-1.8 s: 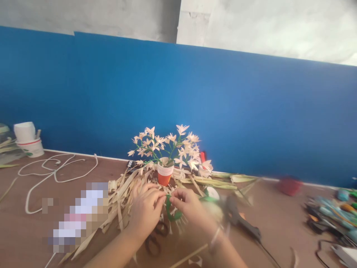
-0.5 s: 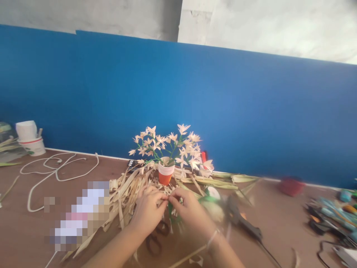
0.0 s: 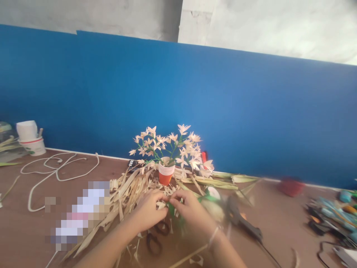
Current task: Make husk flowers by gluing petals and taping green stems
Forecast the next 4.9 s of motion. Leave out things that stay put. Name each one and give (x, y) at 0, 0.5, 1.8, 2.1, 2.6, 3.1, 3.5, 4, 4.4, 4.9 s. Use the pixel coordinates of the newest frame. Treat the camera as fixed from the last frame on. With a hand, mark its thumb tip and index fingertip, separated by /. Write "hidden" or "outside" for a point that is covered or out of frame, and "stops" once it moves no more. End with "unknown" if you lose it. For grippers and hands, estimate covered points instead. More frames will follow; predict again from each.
black hot glue gun: (239, 217) (239, 217) (234, 209) (235, 199) (187, 217) (187, 217) (191, 217) (195, 214) (192, 216) (193, 215)
green tape strip: (173, 211) (174, 212) (186, 209) (185, 207) (192, 202) stops
small husk flower with stem: (162, 204) (163, 201) (167, 205) (166, 203) (169, 206) (169, 208) (169, 211) (170, 214) stops
left hand: (164, 207)/(169, 203) (165, 202)/(169, 201) (169, 205)/(171, 208) (170, 205)/(172, 211) (171, 207)/(173, 211) (172, 207)/(174, 213) (173, 207)/(175, 214) stops
right hand: (172, 200)/(171, 207) (171, 200)/(174, 207) (237, 218)/(235, 212) (228, 205)/(225, 200) (188, 222)/(187, 221) (190, 222)/(189, 223) (186, 219)/(186, 220) (185, 217)/(183, 213) (184, 219)/(181, 213) (186, 219)/(183, 216)

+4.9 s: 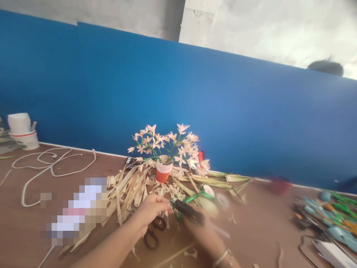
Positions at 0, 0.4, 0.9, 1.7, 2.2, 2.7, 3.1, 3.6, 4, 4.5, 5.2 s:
black hot glue gun: (189, 211) (190, 210) (189, 211) (189, 211) (189, 210) (214, 200) (224, 205) (231, 212) stops
green tape strip: (190, 198) (190, 198) (189, 199) (189, 198) (189, 198) (184, 197) (184, 194) (190, 197) (175, 201) (172, 202) (179, 206)
small husk flower with stem: (167, 210) (167, 210) (167, 210) (167, 210) (167, 209) (164, 202) (165, 201) (168, 205) (167, 205) (167, 205) (169, 208)
left hand: (172, 205)/(172, 212) (172, 205)/(173, 212) (172, 205)/(172, 212) (171, 204)/(172, 212) (171, 204)/(172, 212) (165, 202)/(169, 202) (170, 200)/(170, 206) (171, 201)/(172, 205) (165, 201)/(168, 205) (163, 205)/(168, 205) (165, 206)/(166, 213)
right hand: (182, 215)/(179, 212) (184, 215)/(180, 214) (184, 216)/(181, 216) (184, 217)/(181, 216) (185, 214)/(184, 214) (214, 202)/(213, 200) (231, 213)/(228, 204) (171, 211)/(178, 185) (178, 208)/(171, 196) (175, 212)/(167, 206) (177, 205)/(172, 206)

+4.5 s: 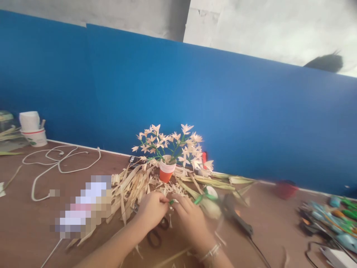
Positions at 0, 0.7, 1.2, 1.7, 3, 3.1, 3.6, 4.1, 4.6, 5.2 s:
black-handled scissors: (157, 232) (157, 232) (157, 232) (157, 232) (157, 232) (157, 232) (152, 230) (158, 221) (180, 215) (176, 205)
green tape strip: (175, 202) (181, 206) (208, 200) (209, 201) (181, 215) (181, 215) (180, 202) (179, 202) (179, 199) (181, 192)
small husk flower with stem: (170, 205) (172, 207) (180, 209) (180, 209) (174, 200) (174, 200) (163, 196) (163, 195) (162, 192) (164, 192)
left hand: (165, 204)/(171, 205) (168, 205)/(168, 212) (176, 211)/(179, 214) (173, 211)/(180, 215) (175, 205)/(177, 208) (175, 208)/(176, 212) (166, 188)/(164, 193) (166, 188)/(165, 186) (162, 183)/(162, 184) (161, 184)/(160, 182)
right hand: (177, 212)/(170, 206) (179, 205)/(175, 206) (181, 212)/(180, 212) (183, 215)/(181, 216) (177, 200)/(177, 205) (175, 202)/(176, 208) (159, 234)/(157, 232) (173, 231)/(165, 224) (187, 229)/(180, 220) (172, 209)/(171, 202)

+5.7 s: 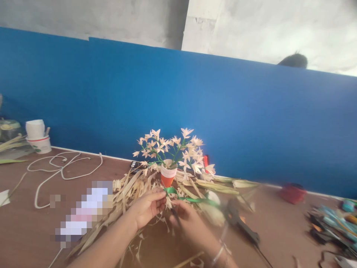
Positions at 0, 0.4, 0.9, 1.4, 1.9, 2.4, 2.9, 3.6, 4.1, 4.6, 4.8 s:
black-handled scissors: (173, 209) (174, 210) (173, 211) (174, 211) (174, 211) (175, 212) (175, 212) (175, 211) (174, 208) (173, 205) (179, 201)
green tape strip: (184, 199) (184, 199) (183, 199) (184, 199) (184, 200) (185, 200) (185, 200) (186, 198) (186, 198) (186, 199) (194, 200)
right hand: (169, 218)/(169, 205) (168, 216)/(169, 209) (169, 216)/(169, 208) (167, 218)/(169, 210) (168, 217)/(170, 210) (169, 216)/(171, 211) (170, 216)/(170, 211) (169, 216)/(171, 212) (169, 214)/(171, 212) (169, 216)/(171, 212) (175, 209)/(176, 201)

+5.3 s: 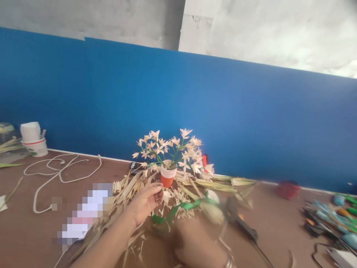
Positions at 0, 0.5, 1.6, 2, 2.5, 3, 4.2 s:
black-handled scissors: (175, 238) (162, 242) (166, 246) stops
small husk flower with stem: (166, 197) (166, 197) (169, 199) (172, 195) (174, 194) (175, 195) hidden
left hand: (162, 188)/(161, 185) (164, 188)/(162, 188) (167, 192)/(165, 192) (160, 184)/(166, 187) (167, 194)/(168, 188) (168, 199)/(170, 201) (157, 186)/(160, 183)
right hand: (181, 248)/(175, 239) (173, 254)/(173, 248) (169, 218)/(168, 190) (174, 196)/(174, 196) (183, 196)/(179, 192) (179, 201)/(175, 187) (180, 193)/(181, 198)

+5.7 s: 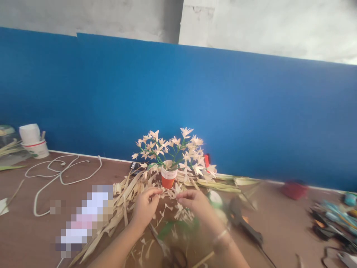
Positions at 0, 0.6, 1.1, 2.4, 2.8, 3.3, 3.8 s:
left hand: (157, 195)/(163, 192) (160, 195)/(162, 192) (161, 195)/(162, 188) (165, 203)/(168, 192) (155, 190)/(160, 189) (140, 180)/(145, 178) (143, 184)/(147, 198)
right hand: (178, 200)/(178, 199) (196, 201)/(195, 195) (188, 202)/(191, 196) (185, 197)/(188, 191) (186, 197)/(188, 190) (181, 200)/(184, 193) (177, 202)/(180, 194)

